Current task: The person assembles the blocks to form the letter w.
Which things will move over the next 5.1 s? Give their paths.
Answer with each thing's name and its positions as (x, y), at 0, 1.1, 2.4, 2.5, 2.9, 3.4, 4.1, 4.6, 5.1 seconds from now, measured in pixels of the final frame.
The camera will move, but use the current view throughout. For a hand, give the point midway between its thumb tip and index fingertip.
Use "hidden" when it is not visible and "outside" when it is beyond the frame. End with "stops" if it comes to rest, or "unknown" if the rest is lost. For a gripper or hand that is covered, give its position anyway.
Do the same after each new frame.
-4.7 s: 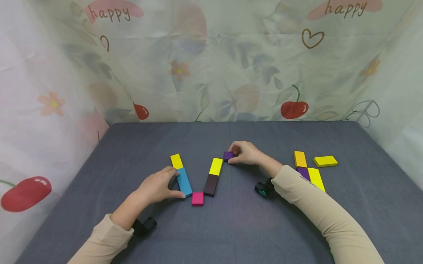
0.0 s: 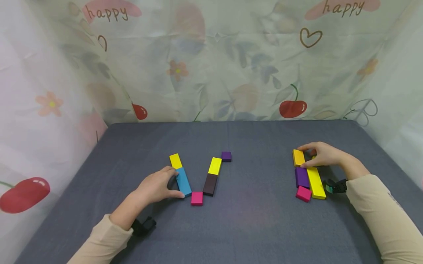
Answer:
orange rectangular block: (299, 158) (286, 155) (258, 165) (256, 165) (250, 168) (246, 169) (242, 170) stops
right hand: (295, 157) (284, 154) (256, 163) (255, 164) (250, 166) (245, 167) (240, 167) stops

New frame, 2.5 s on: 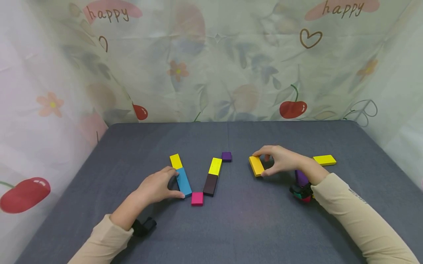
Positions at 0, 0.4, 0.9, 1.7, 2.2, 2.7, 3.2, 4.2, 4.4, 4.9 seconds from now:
orange rectangular block: (256, 166) (251, 168) (247, 170) (242, 170) (240, 169) stops
right hand: (255, 164) (250, 166) (245, 167) (240, 167) (239, 167) stops

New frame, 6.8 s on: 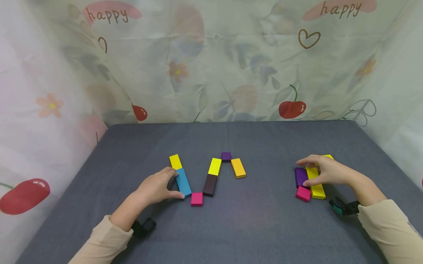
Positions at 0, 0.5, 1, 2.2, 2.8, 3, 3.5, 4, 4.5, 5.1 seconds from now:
purple rectangular block: (301, 177) (302, 177) (299, 174) (271, 179) (263, 184) (260, 185) (256, 187) (253, 187) (252, 188) (249, 189)
right hand: (297, 173) (298, 177) (294, 173) (268, 178) (260, 182) (257, 183) (253, 185) (250, 185) (249, 186) (247, 187)

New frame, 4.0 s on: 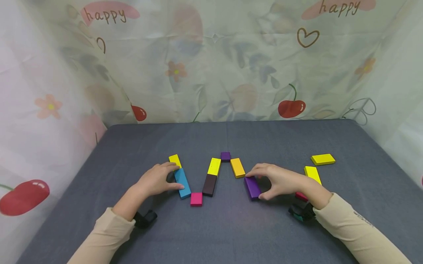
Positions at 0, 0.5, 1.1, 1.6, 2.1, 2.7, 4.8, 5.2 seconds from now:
purple rectangular block: (252, 187) (251, 188) (249, 189) (246, 189) (246, 189) (245, 189) (244, 185) (244, 185)

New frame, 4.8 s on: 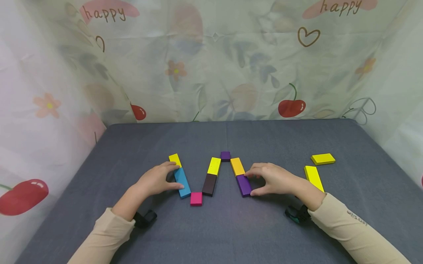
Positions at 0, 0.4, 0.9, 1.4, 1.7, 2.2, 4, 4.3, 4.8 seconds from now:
pink square block: hidden (302, 194) (302, 194) (302, 194) (302, 194) (303, 192) (266, 194) (264, 195) (262, 196)
right hand: (246, 184) (247, 183) (261, 177) (282, 182) (292, 187) (293, 190) (259, 193) (257, 194) (256, 196)

